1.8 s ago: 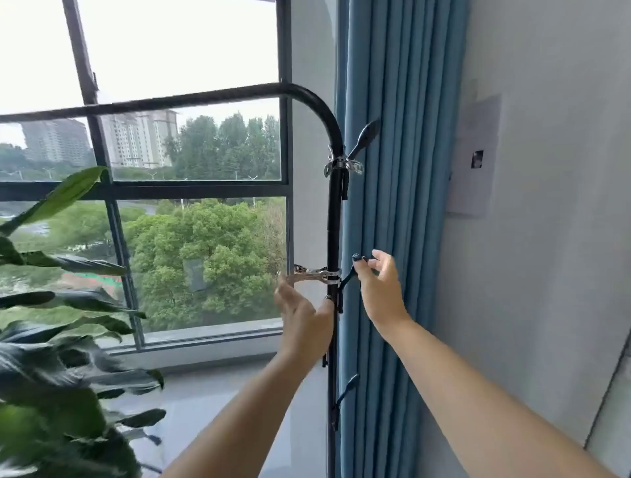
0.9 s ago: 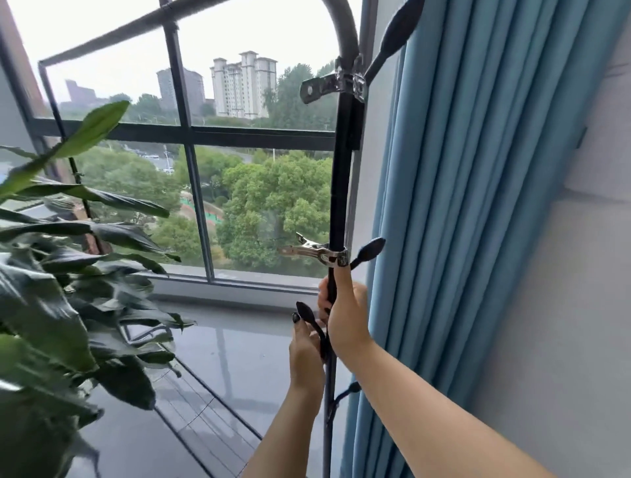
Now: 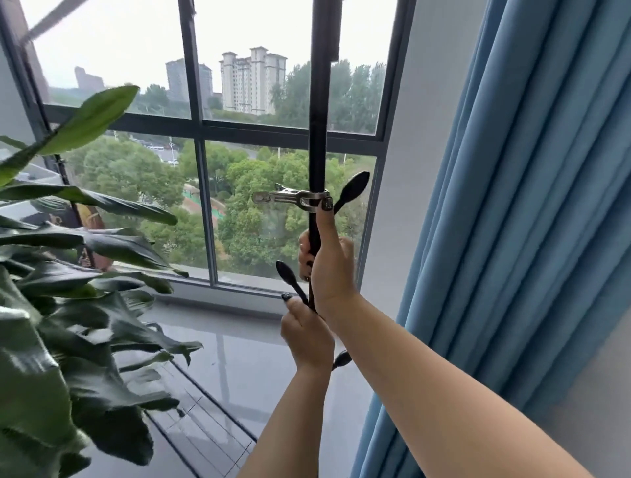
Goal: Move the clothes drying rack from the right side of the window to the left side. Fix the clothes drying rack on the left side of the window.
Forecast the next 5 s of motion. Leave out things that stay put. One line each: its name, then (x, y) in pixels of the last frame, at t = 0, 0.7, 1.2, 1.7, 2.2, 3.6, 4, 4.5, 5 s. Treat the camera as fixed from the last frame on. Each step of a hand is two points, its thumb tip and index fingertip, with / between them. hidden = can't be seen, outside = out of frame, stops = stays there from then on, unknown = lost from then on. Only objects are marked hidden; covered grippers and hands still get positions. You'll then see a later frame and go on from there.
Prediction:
black metal clothes drying rack: (317, 212) (291, 174) (328, 154) (365, 164) (383, 157) (392, 149) stops
left hand: (291, 299)/(317, 321) (278, 225)/(301, 242) (313, 194)/(334, 209) (362, 196)/(364, 203) (378, 186)/(375, 195) (348, 153)/(348, 151) (307, 150)/(307, 148) (242, 148)/(242, 147) (168, 154)/(168, 154)
right hand: (317, 206)/(308, 252) (290, 154)/(279, 188) (329, 135)/(319, 165) (368, 146)/(358, 169) (386, 146)/(375, 164) (364, 158)/(366, 151) (322, 154)/(322, 148) (260, 147)/(261, 141) (186, 147)/(186, 144)

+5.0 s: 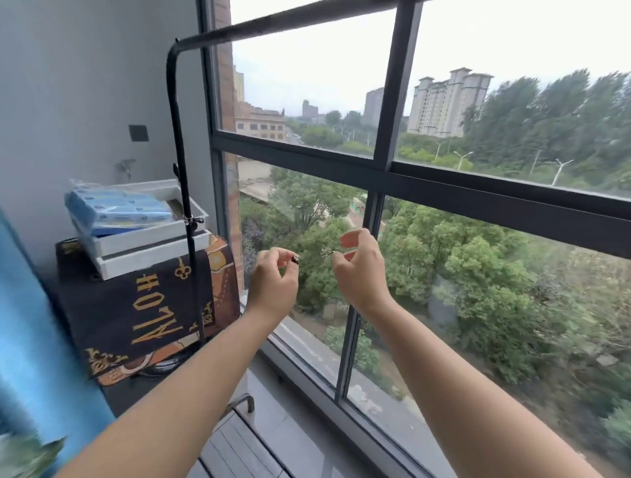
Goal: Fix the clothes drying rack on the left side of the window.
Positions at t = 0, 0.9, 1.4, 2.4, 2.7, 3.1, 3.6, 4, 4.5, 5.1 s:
black metal clothes drying rack: (190, 241) (190, 241) (171, 145) (237, 168) (256, 178) (257, 197) (242, 201) (250, 204) (273, 199) (311, 202)
left hand: (293, 259)/(294, 257) (197, 187)/(200, 184) (191, 180)/(191, 182) (235, 177)/(250, 191) (234, 180)/(254, 198) (218, 185)/(247, 209) (199, 188)/(221, 217) (201, 184)/(210, 209) (213, 168)/(216, 184) (255, 187)/(260, 215)
right hand: (337, 251)/(339, 240) (218, 190)/(216, 187) (181, 159)/(181, 158) (234, 147)/(236, 150) (239, 148)/(247, 153) (230, 152)/(237, 156) (217, 152)/(228, 159) (216, 137)/(219, 142) (234, 107)/(232, 128) (273, 105)/(271, 127)

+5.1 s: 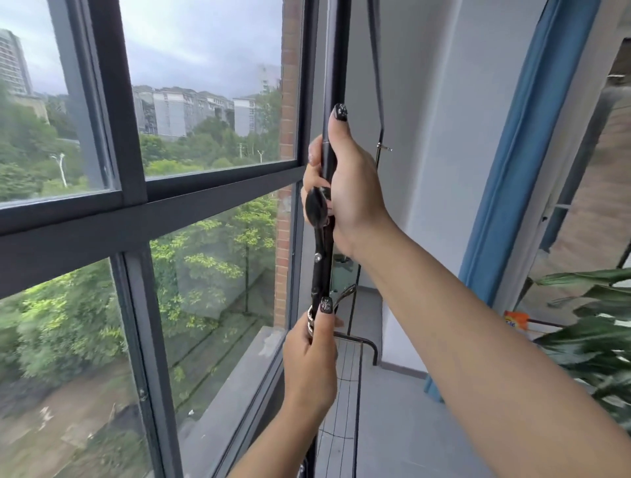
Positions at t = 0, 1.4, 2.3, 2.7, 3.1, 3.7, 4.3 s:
black metal clothes drying rack: (323, 251) (344, 204) (333, 198) (332, 191) (330, 184) (347, 181) (362, 187)
left hand: (328, 309)/(343, 329) (347, 226)/(347, 248) (336, 221)/(331, 233) (334, 222)/(329, 234) (332, 224)/(335, 232) (350, 194)/(351, 190) (363, 214)/(359, 205)
right hand: (331, 119)/(316, 166) (350, 146)/(345, 167) (336, 165)/(330, 177) (333, 166)/(324, 169) (326, 137)/(322, 140) (349, 134)/(348, 147) (366, 144)/(363, 150)

